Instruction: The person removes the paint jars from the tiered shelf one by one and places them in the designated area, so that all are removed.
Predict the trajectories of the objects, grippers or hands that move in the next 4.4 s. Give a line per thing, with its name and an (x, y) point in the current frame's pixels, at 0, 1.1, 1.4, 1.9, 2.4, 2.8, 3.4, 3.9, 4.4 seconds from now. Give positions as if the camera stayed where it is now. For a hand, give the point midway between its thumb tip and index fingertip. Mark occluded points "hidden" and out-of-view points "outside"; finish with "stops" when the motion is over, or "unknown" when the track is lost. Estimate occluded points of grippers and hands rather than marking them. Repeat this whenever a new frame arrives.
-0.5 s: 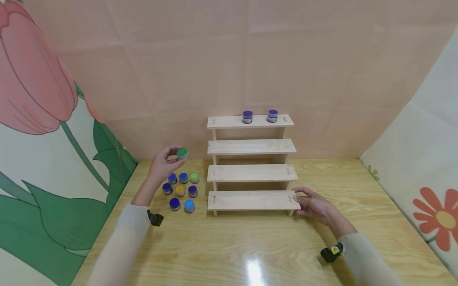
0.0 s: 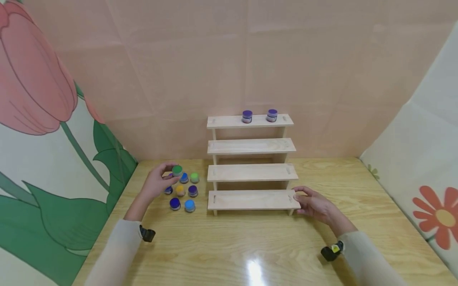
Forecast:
paint jar with dark green lid: (177, 171) (164, 196) (163, 199) (162, 200) (162, 201) (162, 201) hidden hidden hidden
left hand: (187, 171) (174, 195) (172, 198) (171, 200) (172, 185) (192, 162) (216, 139) (231, 125) (241, 118)

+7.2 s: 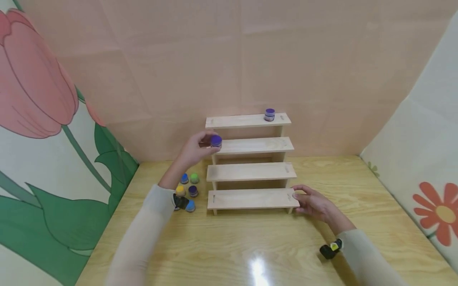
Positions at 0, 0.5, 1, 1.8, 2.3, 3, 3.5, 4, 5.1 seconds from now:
paint jar with purple lid: (216, 142) (203, 159) (191, 173) (182, 197) (183, 210) (184, 219) stops
left hand: (227, 142) (214, 159) (202, 174) (193, 197) (195, 210) (195, 219) (195, 220) (197, 196) (237, 142)

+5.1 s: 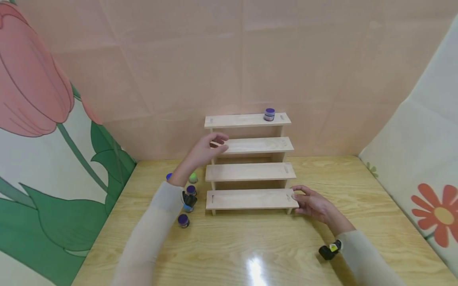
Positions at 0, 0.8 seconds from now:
left hand: (236, 142) (258, 120)

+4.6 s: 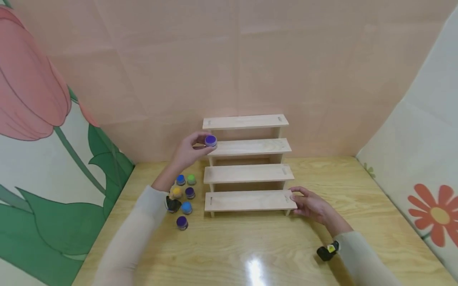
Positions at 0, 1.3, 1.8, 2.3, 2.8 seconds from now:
paint jar with purple lid: (211, 142) (171, 191) (166, 202) (166, 213) (166, 219)
left hand: (221, 142) (180, 191) (176, 201) (176, 213) (176, 219)

